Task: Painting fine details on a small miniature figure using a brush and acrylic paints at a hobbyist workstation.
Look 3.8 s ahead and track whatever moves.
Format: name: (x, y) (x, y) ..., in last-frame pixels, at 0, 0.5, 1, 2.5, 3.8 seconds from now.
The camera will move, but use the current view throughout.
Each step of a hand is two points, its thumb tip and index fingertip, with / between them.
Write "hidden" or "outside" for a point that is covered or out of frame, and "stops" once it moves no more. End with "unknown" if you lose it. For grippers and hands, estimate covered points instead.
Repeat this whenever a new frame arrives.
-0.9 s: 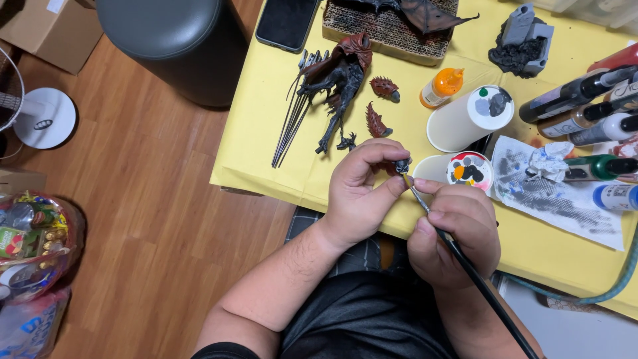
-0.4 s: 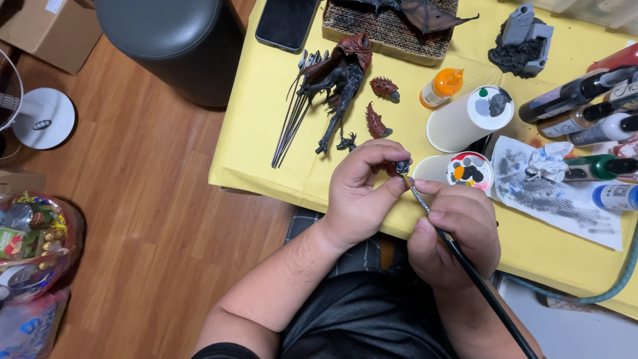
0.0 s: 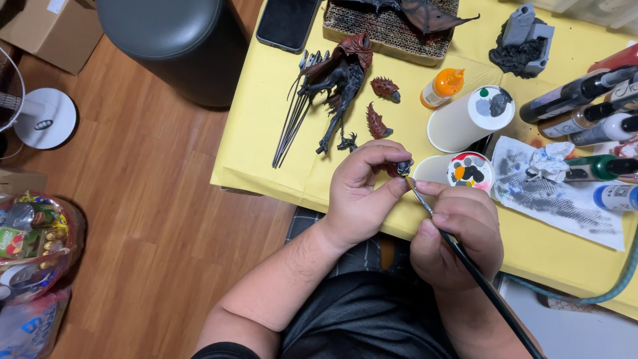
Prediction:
black-handled fine paintbrush: (476, 274) (480, 275) (482, 275) (488, 273) (570, 289)
right hand: (423, 220)/(435, 218) (425, 221)/(437, 219) (427, 219)/(436, 218) (427, 217)/(437, 217) (514, 257)/(515, 240)

